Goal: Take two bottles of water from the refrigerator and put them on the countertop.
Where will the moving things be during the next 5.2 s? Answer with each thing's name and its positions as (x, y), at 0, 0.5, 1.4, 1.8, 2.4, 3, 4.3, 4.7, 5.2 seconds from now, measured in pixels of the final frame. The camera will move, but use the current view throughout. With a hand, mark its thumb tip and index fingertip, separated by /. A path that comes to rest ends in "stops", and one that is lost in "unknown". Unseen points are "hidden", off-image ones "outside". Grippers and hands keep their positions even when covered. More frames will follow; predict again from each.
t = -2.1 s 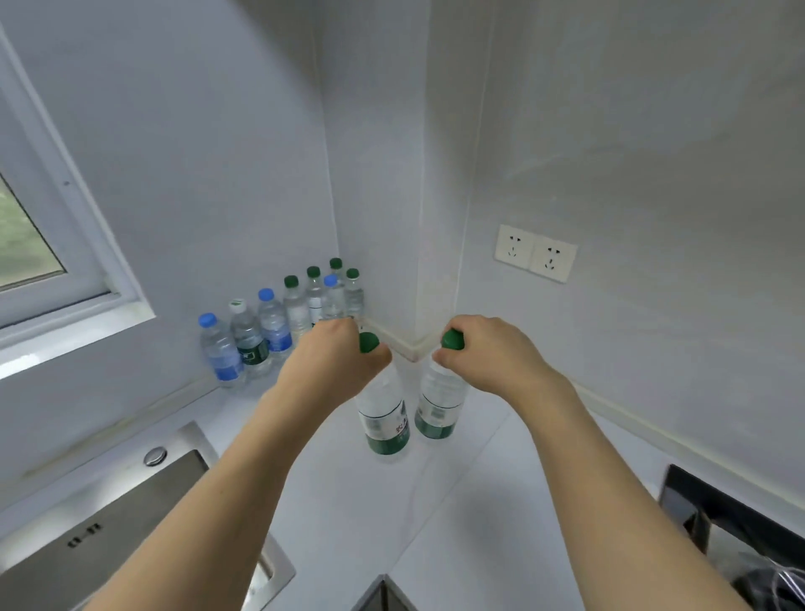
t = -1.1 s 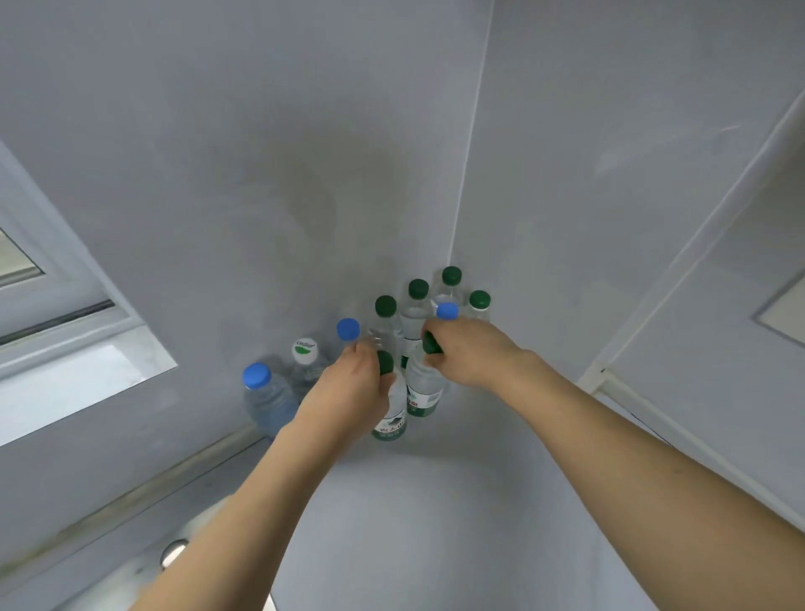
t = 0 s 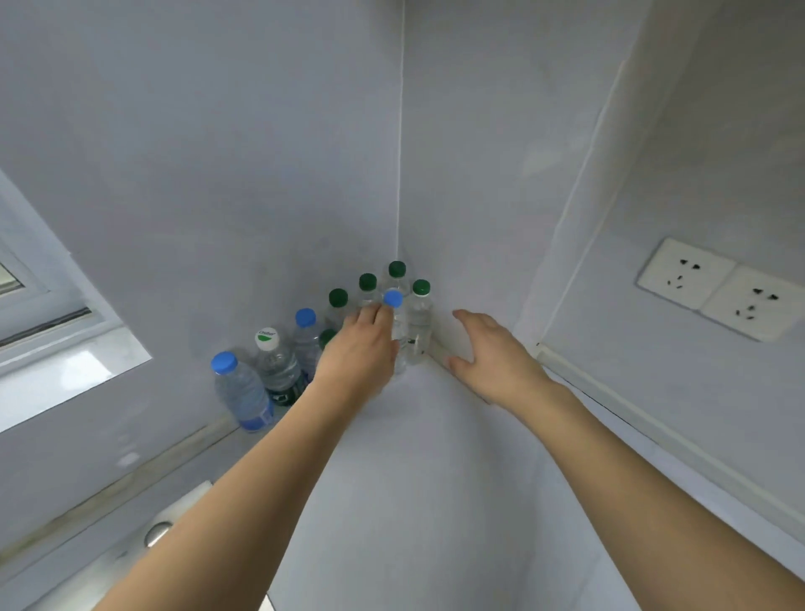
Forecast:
green-capped water bottle: (386, 376) (432, 427) hidden hidden hidden hidden hidden hidden hidden
left hand: (398, 334)/(387, 301) (731, 443)/(721, 375) unknown
right hand: (448, 354)/(455, 307) outside unknown

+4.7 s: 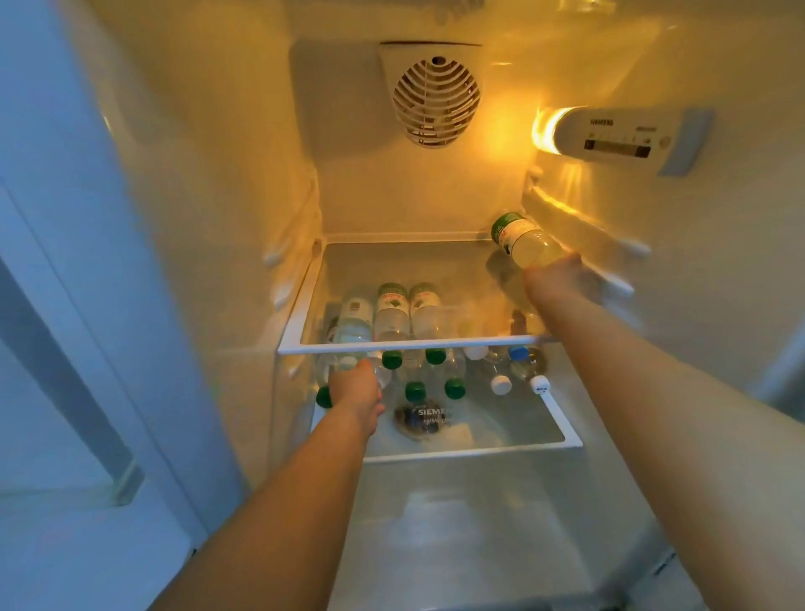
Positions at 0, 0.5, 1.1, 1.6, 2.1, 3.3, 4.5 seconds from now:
pale blue water bottle: (353, 328) (355, 324) (346, 384) outside hidden hidden hidden
green-capped water bottle: (526, 242) (518, 238) (499, 323) (514, 580) hidden hidden hidden
left hand: (366, 360)/(362, 365) (354, 348)/(367, 365) (340, 409)/(351, 427) outside unknown
right hand: (519, 258)/(570, 258) (524, 250)/(537, 258) (542, 347)/(529, 330) outside/(613, 533) unknown

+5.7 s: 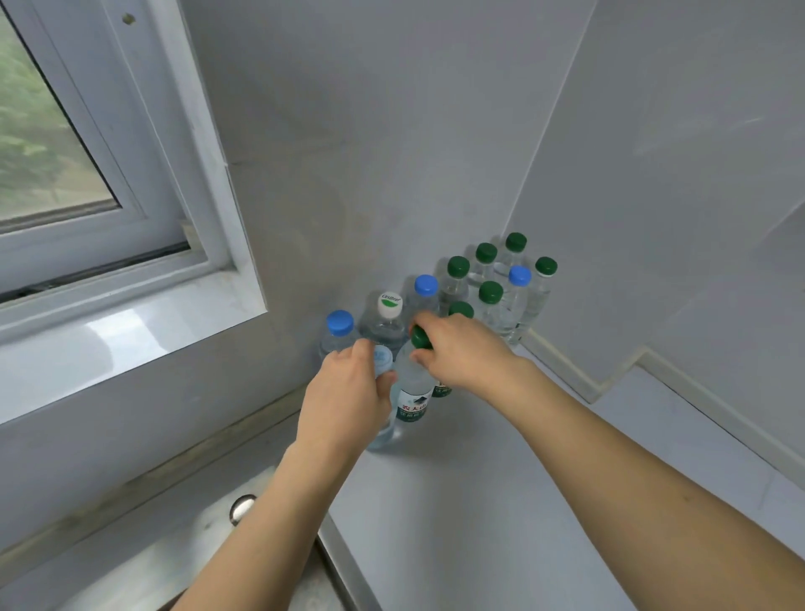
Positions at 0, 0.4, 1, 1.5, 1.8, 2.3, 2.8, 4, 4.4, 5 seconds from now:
pale blue water bottle: (386, 403) (396, 436) (396, 436) hidden hidden hidden hidden hidden hidden hidden
left hand: (387, 360)/(369, 346) (399, 382)/(381, 351) outside unknown
right hand: (414, 348)/(424, 334) (454, 376)/(463, 319) outside unknown

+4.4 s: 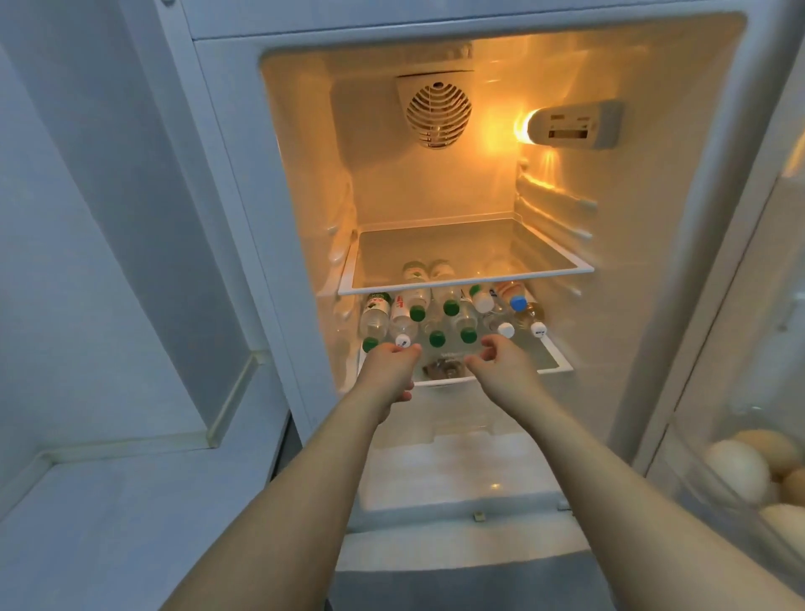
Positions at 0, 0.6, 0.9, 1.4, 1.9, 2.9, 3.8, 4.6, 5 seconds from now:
green-capped water bottle: (416, 290) (416, 290) (415, 283) (411, 299) (405, 324) outside hidden hidden hidden
green-capped water bottle: (445, 287) (445, 287) (442, 281) (453, 297) (467, 322) outside hidden hidden hidden
left hand: (414, 342)/(410, 350) (418, 312)/(416, 320) (420, 303)/(415, 315) (412, 312)/(412, 323) (398, 337)/(403, 344) outside unknown
right hand: (468, 353)/(479, 338) (448, 303)/(449, 312) (447, 303)/(445, 303) (457, 310)/(453, 317) (481, 340)/(472, 347) outside unknown

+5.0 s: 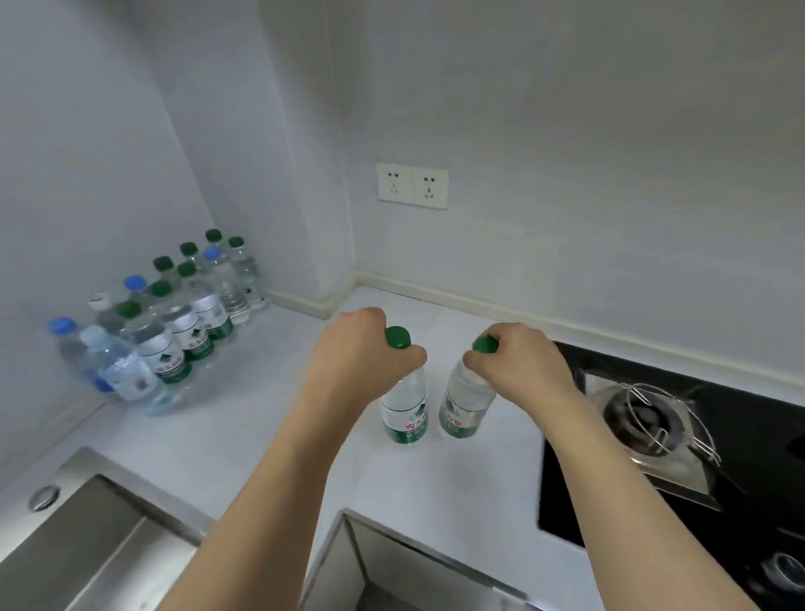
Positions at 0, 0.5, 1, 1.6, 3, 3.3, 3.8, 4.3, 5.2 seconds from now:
green-capped water bottle: (402, 396) (268, 336) (244, 308) (241, 294) (238, 294) (238, 294) hidden hidden hidden
green-capped water bottle: (468, 394) (312, 320) (277, 292) (262, 283) (258, 277) (258, 277) hidden hidden hidden
left hand: (408, 347)/(376, 346) (261, 291)/(242, 293) (235, 273)/(223, 272) (231, 267)/(227, 267) (381, 249)/(380, 233) (521, 259)/(518, 240) outside unknown
right hand: (471, 353)/(478, 352) (305, 285)/(316, 286) (266, 262)/(275, 258) (248, 257)/(259, 252) (416, 263)/(429, 236) (558, 283)/(578, 252) outside unknown

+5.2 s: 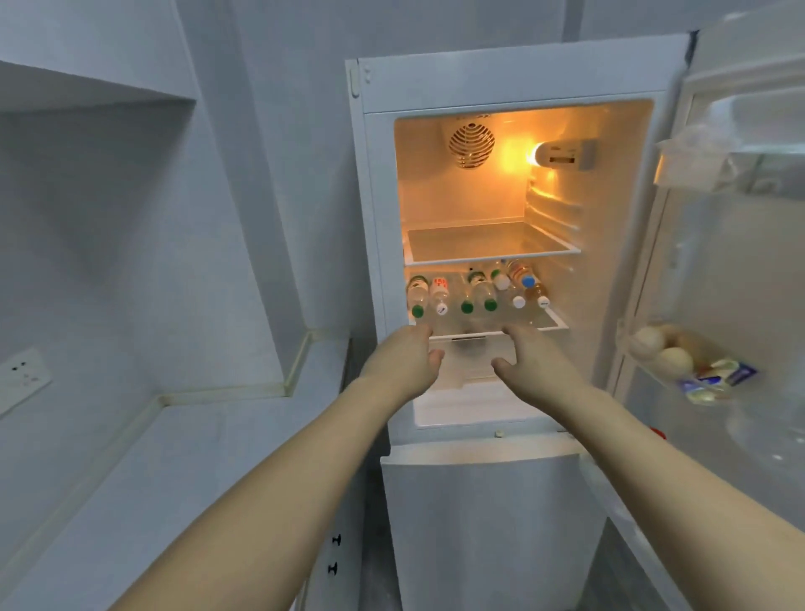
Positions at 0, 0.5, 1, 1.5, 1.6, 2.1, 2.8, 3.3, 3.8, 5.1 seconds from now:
white-capped water bottle: (499, 277) (499, 277) (499, 277) (499, 277) (500, 271) (498, 269) (495, 269) (472, 299) (425, 389) hidden
blue-capped, blue-label water bottle: (522, 276) (522, 276) (522, 276) (522, 276) (522, 265) (524, 263) (535, 275) (534, 287) (475, 379) outside
left hand: (440, 347)/(430, 334) (491, 293)/(483, 289) (499, 283)/(493, 287) (510, 278)/(506, 288) (510, 276)/(506, 286) (511, 271)/(514, 280) (496, 274)/(503, 287) (472, 294)/(481, 317) (417, 362)/(409, 386) unknown
right hand: (498, 357)/(500, 329) (527, 308)/(530, 299) (528, 296)/(527, 294) (535, 284)/(538, 281) (533, 281)/(534, 280) (528, 270)/(529, 275) (548, 281)/(541, 285) (551, 289)/(547, 289) (476, 335)/(483, 345) outside

